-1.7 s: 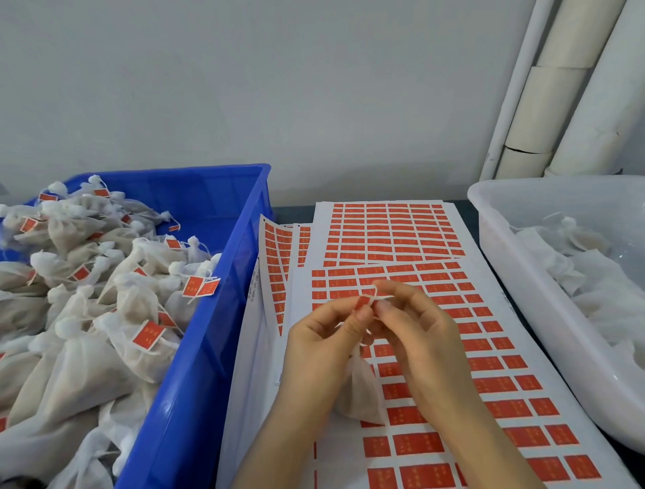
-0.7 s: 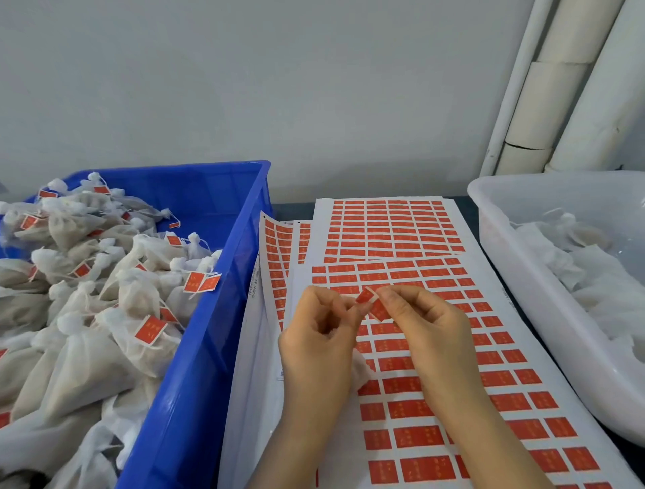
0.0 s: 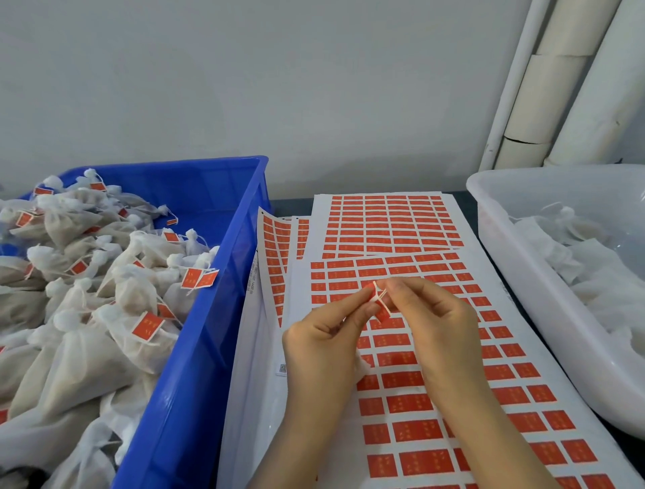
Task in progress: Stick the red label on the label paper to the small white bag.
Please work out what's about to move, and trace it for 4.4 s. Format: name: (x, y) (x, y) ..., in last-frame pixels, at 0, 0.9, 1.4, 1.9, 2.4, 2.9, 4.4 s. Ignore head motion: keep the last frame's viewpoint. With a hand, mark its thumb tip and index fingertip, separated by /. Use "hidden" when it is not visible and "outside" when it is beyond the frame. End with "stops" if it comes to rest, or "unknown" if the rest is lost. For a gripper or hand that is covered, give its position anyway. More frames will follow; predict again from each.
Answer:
small white drawstring bag: (360, 369) (349, 365) (349, 367) (350, 368) (353, 368) (352, 367) (355, 330)
red label: (380, 302) (358, 293) (363, 292) (364, 293) (363, 295) (363, 294) (384, 294)
left hand: (373, 308)/(379, 288) (347, 288)/(355, 286) (351, 289)/(362, 288) (354, 288)/(362, 288) (351, 285)/(358, 292) (350, 287)/(355, 288) (376, 298)/(385, 311)
right hand: (397, 282)/(381, 280) (381, 284)/(379, 262) (374, 291)/(369, 286) (378, 292)/(371, 290) (370, 297)/(367, 292) (384, 288)/(365, 292) (387, 283)/(372, 294)

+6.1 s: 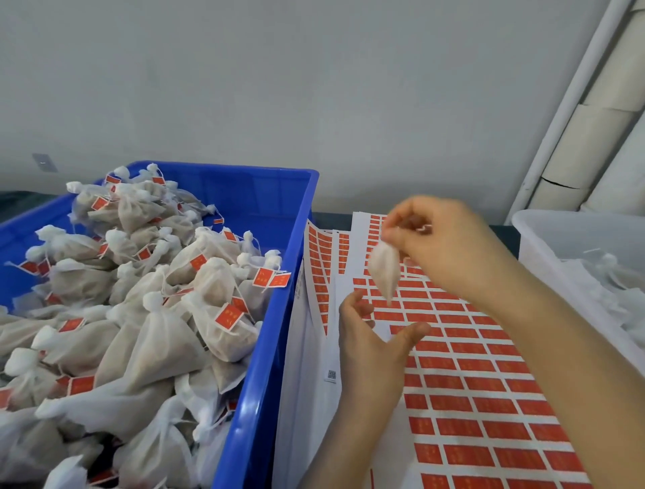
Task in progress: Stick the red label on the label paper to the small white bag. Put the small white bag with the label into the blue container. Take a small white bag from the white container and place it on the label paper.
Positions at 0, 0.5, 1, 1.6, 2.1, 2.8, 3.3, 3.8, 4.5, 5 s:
small white drawstring bag: (384, 267) (193, 263) (207, 257) stops
red label: hidden (216, 226) (239, 247) stops
small white drawstring bag: (582, 282) (582, 282) (582, 282) (582, 282) (582, 282) (594, 275) (557, 252) (411, 330) (389, 327) (389, 332)
right hand: (374, 225)/(377, 228) (216, 233)/(219, 242) (438, 203)/(421, 208) (606, 330)/(602, 312) (586, 291)/(600, 285) (619, 253)/(609, 253) (579, 203)/(575, 205) (421, 301)/(425, 297) (423, 313)/(425, 308) (423, 313)/(428, 316)

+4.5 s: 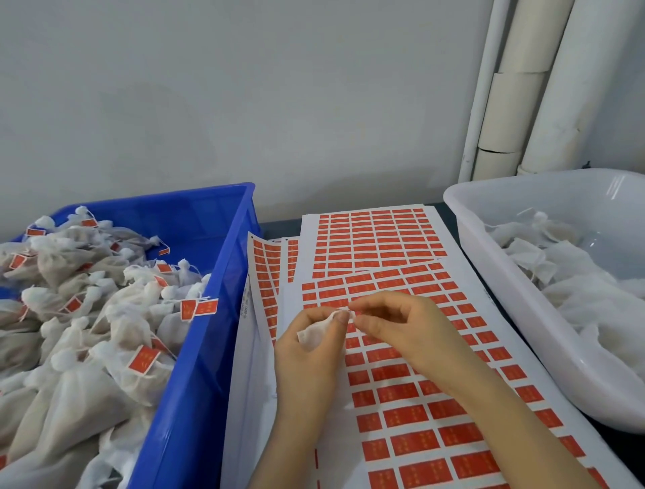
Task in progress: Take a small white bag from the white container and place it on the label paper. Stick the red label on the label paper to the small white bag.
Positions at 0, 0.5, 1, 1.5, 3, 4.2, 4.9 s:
small white drawstring bag: (319, 332) (321, 337) (327, 338) (336, 336) (334, 333) (328, 340) (332, 338)
left hand: (343, 304)/(341, 310) (352, 312)/(350, 314) (347, 317)/(347, 321) (356, 324)/(353, 324) (328, 310)/(337, 314) (330, 330)/(323, 301) (322, 312)/(328, 307)
right hand: (348, 312)/(349, 306) (353, 310)/(356, 313) (368, 293)/(371, 300) (383, 286)/(387, 286) (340, 331)/(339, 331) (331, 350)/(330, 342) (334, 344)/(338, 344)

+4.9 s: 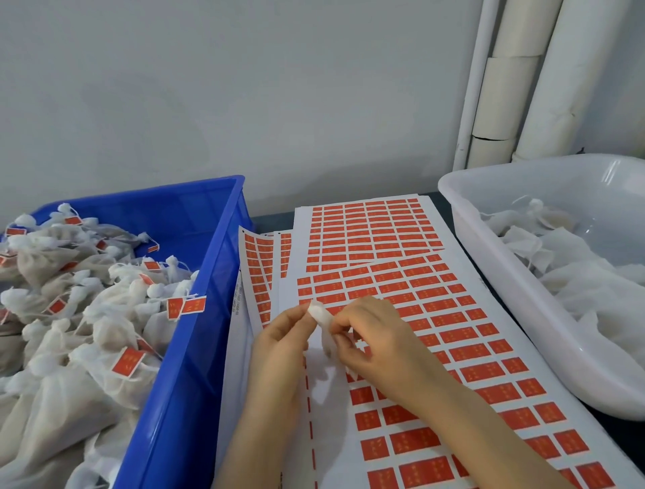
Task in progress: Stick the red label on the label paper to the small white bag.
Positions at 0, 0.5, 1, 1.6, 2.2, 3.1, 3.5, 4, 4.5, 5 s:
small white drawstring bag: (326, 333) (330, 354) (341, 353) (334, 354) (331, 355) (361, 368) (353, 363) (347, 369) (351, 336) (353, 343)
left hand: (315, 307)/(321, 301) (322, 308)/(326, 302) (323, 311)/(328, 310) (306, 304)/(318, 323) (318, 307)/(335, 309) (347, 321)/(358, 327) (325, 309)/(336, 318) (329, 310)/(344, 316) (343, 308)/(349, 300) (340, 309)/(358, 317)
right hand: (328, 339)/(332, 339) (334, 321)/(331, 321) (330, 319)/(328, 318) (331, 345)/(333, 342) (332, 325)/(332, 328) (343, 313)/(335, 308) (341, 312)/(330, 305) (341, 323)/(331, 316) (347, 304)/(342, 308) (353, 304)/(352, 312)

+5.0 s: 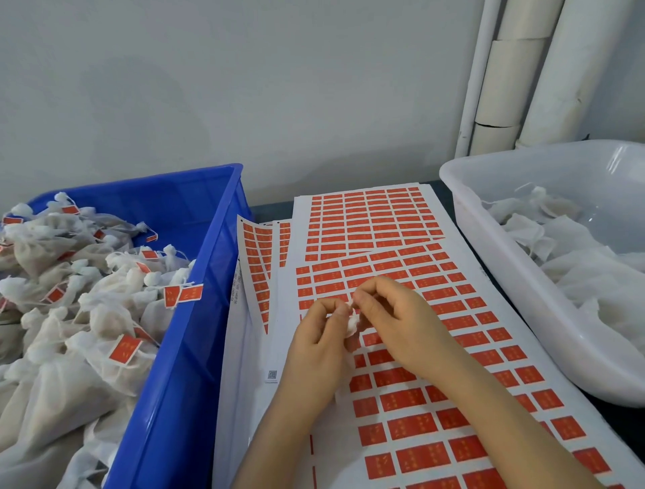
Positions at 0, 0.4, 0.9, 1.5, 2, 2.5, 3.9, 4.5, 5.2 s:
small white drawstring bag: (351, 331) (344, 346) (350, 352) (350, 349) (349, 347) (324, 395) (303, 365) (306, 357) (311, 364)
red label: hidden hidden hidden hidden hidden hidden (315, 302) (309, 284) (322, 293)
sheet of red labels: (424, 353) (424, 353) (424, 353) (424, 353) (424, 353) (424, 353) (424, 353) (412, 331) (415, 339)
left hand: (338, 297)/(356, 305) (364, 297)/(362, 288) (352, 309)/(346, 311) (379, 317)/(377, 299) (380, 313)/(378, 309) (343, 310)/(344, 315) (285, 296)/(283, 299) (280, 282)/(282, 283) (293, 290)/(292, 290)
right hand: (351, 292)/(350, 300) (368, 278)/(353, 299) (376, 272)/(374, 270) (377, 274)/(368, 291) (385, 267)/(370, 290) (382, 270)/(373, 283) (322, 336)/(346, 271) (299, 287)/(306, 266) (307, 297)/(307, 286)

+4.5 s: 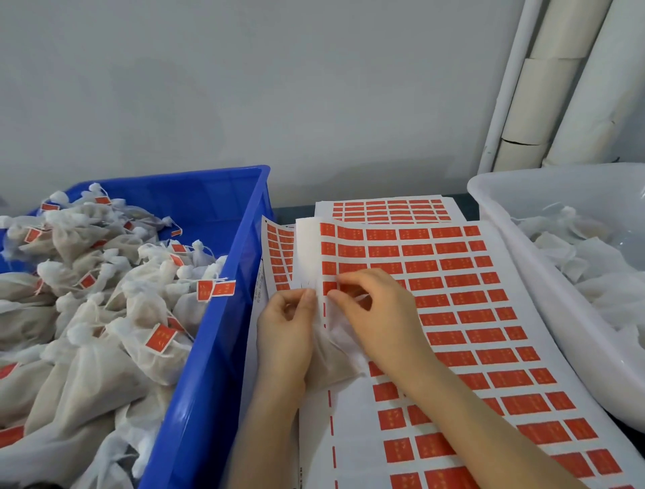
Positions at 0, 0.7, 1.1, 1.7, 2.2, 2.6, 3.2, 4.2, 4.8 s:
small white drawstring bag: (329, 361) (334, 368) (333, 367) (331, 369) (325, 369) (326, 371) (350, 374) stops
red label: (336, 288) (348, 299) (344, 299) (349, 297) (400, 279) (394, 262) (373, 279) (357, 297) (359, 296)
sheet of red labels: (441, 343) (445, 352) (444, 353) (442, 360) (440, 361) (442, 368) stops
left hand: (306, 285)/(308, 286) (320, 293)/(318, 293) (316, 292)/(316, 292) (311, 292)/(311, 293) (299, 294)/(298, 296) (313, 293)/(308, 293) (350, 298)/(353, 293) (347, 298)/(352, 287) (349, 299)/(359, 288)
right hand: (327, 290)/(333, 271) (333, 301)/(333, 290) (341, 296)/(336, 287) (351, 290)/(351, 292) (405, 272)/(399, 276) (396, 272)/(396, 271) (376, 274)/(371, 267) (355, 291)/(366, 255) (356, 288)/(367, 258)

